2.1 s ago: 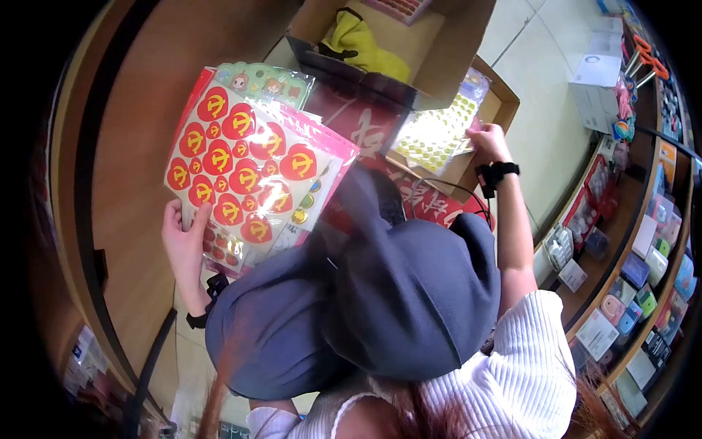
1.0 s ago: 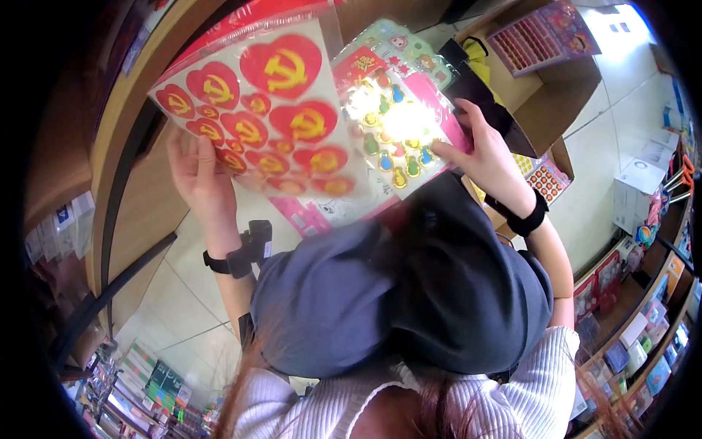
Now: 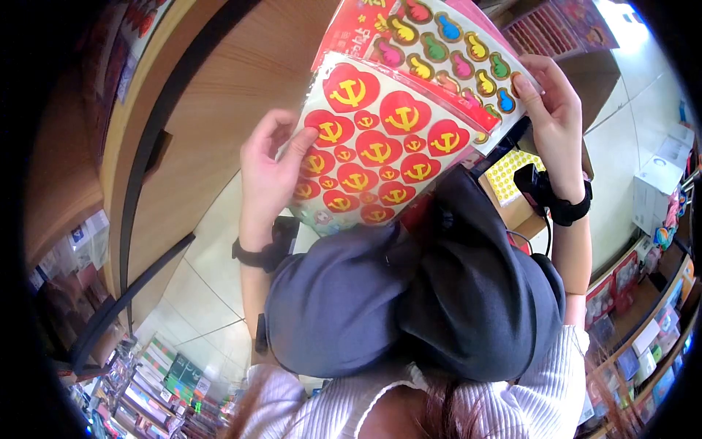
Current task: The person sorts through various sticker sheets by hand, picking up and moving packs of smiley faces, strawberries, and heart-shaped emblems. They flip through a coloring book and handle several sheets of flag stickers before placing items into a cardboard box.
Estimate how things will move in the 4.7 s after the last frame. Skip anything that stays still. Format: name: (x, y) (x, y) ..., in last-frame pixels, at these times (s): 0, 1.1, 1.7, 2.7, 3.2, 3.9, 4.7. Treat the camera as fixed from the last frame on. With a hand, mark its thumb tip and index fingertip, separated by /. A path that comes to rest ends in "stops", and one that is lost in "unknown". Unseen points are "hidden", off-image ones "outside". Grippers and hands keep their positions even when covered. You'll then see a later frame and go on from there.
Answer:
red heart emblem sticker pack: (373, 148) (396, 163) (335, 136) (261, 178) (239, 171) (326, 163) (331, 168)
colorful thumbs-up sticker sheet: (439, 55) (421, 43) (397, 95) (216, 174) (220, 175) (263, 151) (269, 155)
pink coloring book pack: (477, 16) hidden (448, 29) (256, 79) (242, 93) (342, 90) (350, 89)
green pack of red star stickers: (318, 219) (324, 209) (327, 210) (451, 92) (495, 91) (449, 98) (411, 51)
green pack of red star stickers: hidden hidden hidden hidden (387, 124) (392, 42) (457, 94)
strawberry sticker sheet: (466, 110) (422, 90) (340, 24) (228, 140) (209, 142) hidden hidden
left hand: (309, 128)/(302, 122) (326, 139)/(327, 128) (303, 120)/(297, 107) (218, 182)/(213, 159) (212, 185)/(209, 151) (262, 162)/(266, 145) (266, 166)/(272, 145)
right hand: (519, 74)/(516, 64) (528, 59)/(516, 41) (462, 146)/(470, 140) (522, 90)/(516, 76) (563, 139)/(561, 123) (477, 182)/(468, 175) (424, 122)/(419, 104)

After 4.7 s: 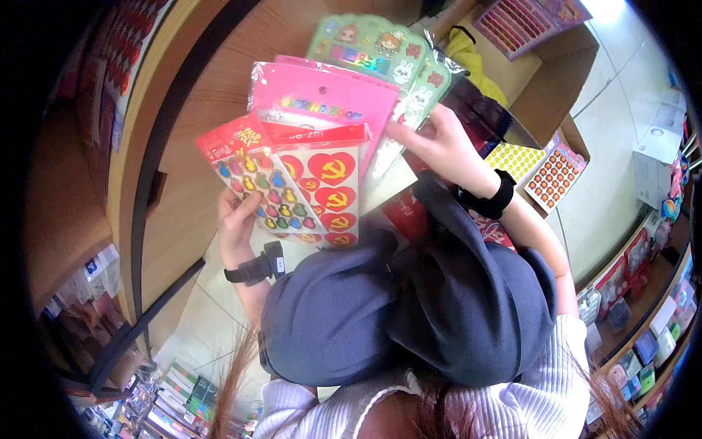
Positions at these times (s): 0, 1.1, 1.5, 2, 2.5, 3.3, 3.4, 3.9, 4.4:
red heart emblem sticker pack: (318, 187) (341, 203) stops
colorful thumbs-up sticker sheet: (258, 181) (290, 197) (290, 197) (290, 197) (290, 197) (290, 197) (290, 197) (290, 197) (320, 137)
pink coloring book pack: (324, 110) (405, 89) stops
green pack of red star stickers: (367, 66) (401, 77) outside (270, 22) (297, 41) (370, 58) (395, 51) (564, 93) (512, 164)
green pack of red star stickers: (422, 99) (428, 79) outside (427, 4) (307, 39) (357, 67) (385, 58) (564, 97) (513, 167)
left hand: (254, 193)/(258, 173) (276, 183)/(296, 136) (258, 168)/(261, 149) (238, 170)/(226, 140) (265, 172)/(256, 146) (298, 165)/(307, 172) (301, 163)/(308, 174) (290, 165)/(281, 142) (290, 163)/(275, 141)
right hand: (391, 133)/(387, 115) (481, 16)/outside (369, 64)/(366, 51) (392, 79)/(387, 38) (332, 116)/(318, 55) (397, 87)/(383, 53) (400, 91)/(389, 57) (598, 128)/(594, 97) (520, 179)/(522, 169)

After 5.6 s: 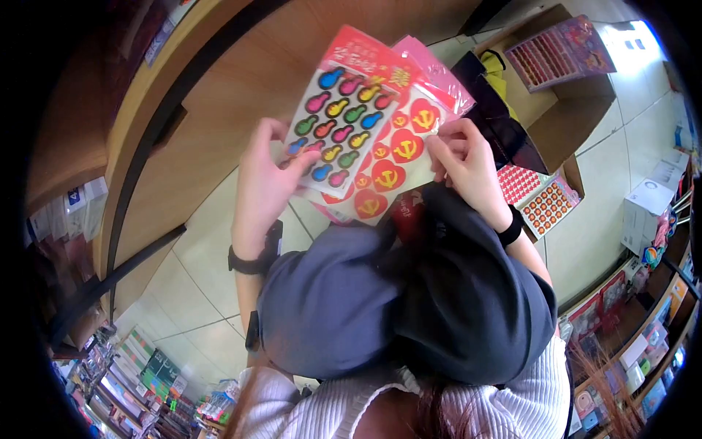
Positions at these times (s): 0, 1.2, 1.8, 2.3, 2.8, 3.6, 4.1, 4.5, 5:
red heart emblem sticker pack: (386, 154) (419, 151) (342, 124) (317, 116) (312, 122) (382, 139) (378, 128) (390, 131) (382, 86)
colorful thumbs-up sticker sheet: (346, 115) (386, 150) (275, 111) (248, 125) (237, 127) (358, 121) (343, 116) (358, 117) (337, 101)
pink coloring book pack: (430, 77) (444, 72) (430, 99) (400, 120) (400, 123) (424, 61) (445, 90) (439, 58) (346, 26)
strawberry sticker sheet: hidden hidden (407, 113) (612, 214) (561, 201) stops
left hand: (318, 148)/(289, 134) (340, 161)/(332, 129) (270, 150)/(272, 110) (269, 151)/(269, 118) (266, 151)/(262, 122) (322, 144)/(308, 132) (315, 136)/(309, 127) (321, 133)/(312, 113) (311, 118)/(268, 84)
right hand: (429, 142)/(436, 144) (476, 158)/(463, 128) (430, 125)/(448, 117) (634, 221)/(637, 223) (599, 212)/(605, 210) (445, 111)/(436, 108) (490, 94)/(484, 100) (444, 122)/(439, 93) (437, 118)/(437, 73)

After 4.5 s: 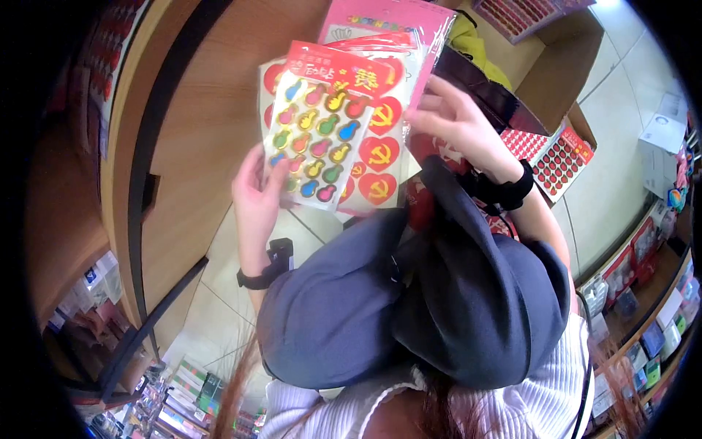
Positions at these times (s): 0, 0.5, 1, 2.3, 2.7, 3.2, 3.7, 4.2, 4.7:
red heart emblem sticker pack: (356, 134) (311, 106) (309, 104) (331, 116) (319, 142) (417, 203) (423, 188) (343, 64) (342, 109)
colorful thumbs-up sticker sheet: (324, 126) (275, 134) (281, 126) (306, 131) (371, 130) (338, 123) (306, 117) (276, 113) (289, 147)
pink coloring book pack: (389, 38) (226, 66) (243, 74) (281, 90) (284, 126) (305, 239) (306, 245) (230, 44) (236, 60)
left hand: (288, 156)/(276, 136) (262, 154)/(211, 136) (283, 146)/(250, 120) (283, 148)/(259, 128) (287, 158)/(262, 133) (244, 165)/(250, 164) (245, 162)/(229, 151) (259, 147)/(195, 144) (272, 169)/(247, 153)
right hand: (408, 111)/(398, 78) (352, 140)/(329, 88) (356, 127)/(340, 42) (558, 97)/(556, 18) (375, 134)/(356, 71) (388, 140)/(338, 136) (375, 141)/(333, 129) (366, 101)/(368, 88) (371, 142)/(356, 110)

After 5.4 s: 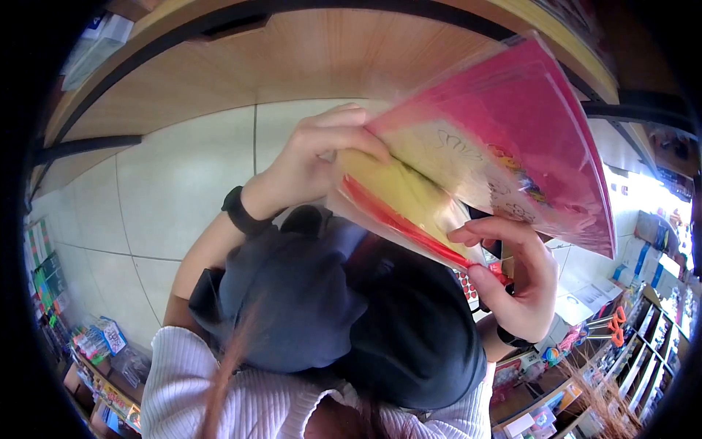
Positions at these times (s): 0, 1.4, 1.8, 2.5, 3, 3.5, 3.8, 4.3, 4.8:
red heart emblem sticker pack: (400, 209) (400, 175) (382, 172) stops
colorful thumbs-up sticker sheet: (378, 225) (373, 154) (373, 141) stops
pink coloring book pack: (494, 154) (449, 84) (462, 147) stops
left hand: (369, 170)/(384, 152) (366, 147)/(391, 83) (355, 120)/(408, 91) (355, 115)/(386, 93) (343, 112)/(372, 92) (332, 116)/(359, 92) (311, 105)/(338, 81) unknown
right hand: (466, 273)/(482, 219) (473, 115)/(469, 105) (467, 136)/(471, 138) outside (466, 0)/outside outside outside unknown

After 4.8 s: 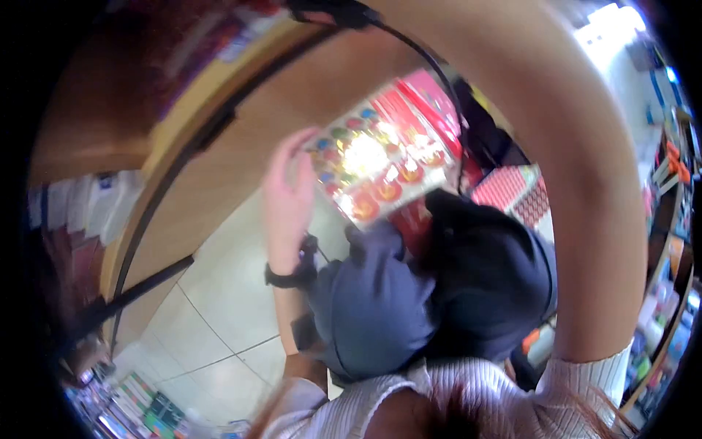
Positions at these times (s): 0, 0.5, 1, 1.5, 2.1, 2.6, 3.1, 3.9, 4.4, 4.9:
colorful thumbs-up sticker sheet: (364, 145) (364, 145) (364, 145) (364, 145) (385, 143) (354, 145) (382, 142) (342, 130) (336, 135) (337, 133)
red flag sticker sheet: (202, 15) (201, 17) (299, 37) (397, 128) (516, 216) (513, 209) (515, 188) (506, 179) stops
left hand: (309, 153)/(313, 132) (316, 159)/(325, 137) (306, 159)/(304, 129) (384, 167)/(384, 147) (367, 150)/(360, 126) (339, 150)/(319, 130) (335, 129)/(331, 110) (307, 149)/(305, 125) (298, 145)/(298, 129) (297, 142)/(302, 127)
right hand: (211, 1)/outside (207, 17)/outside (358, 34)/(348, 6) (476, 140)/(468, 129) (535, 219)/(534, 214) (527, 208)/(526, 202) (547, 198)/(548, 193) outside outside outside

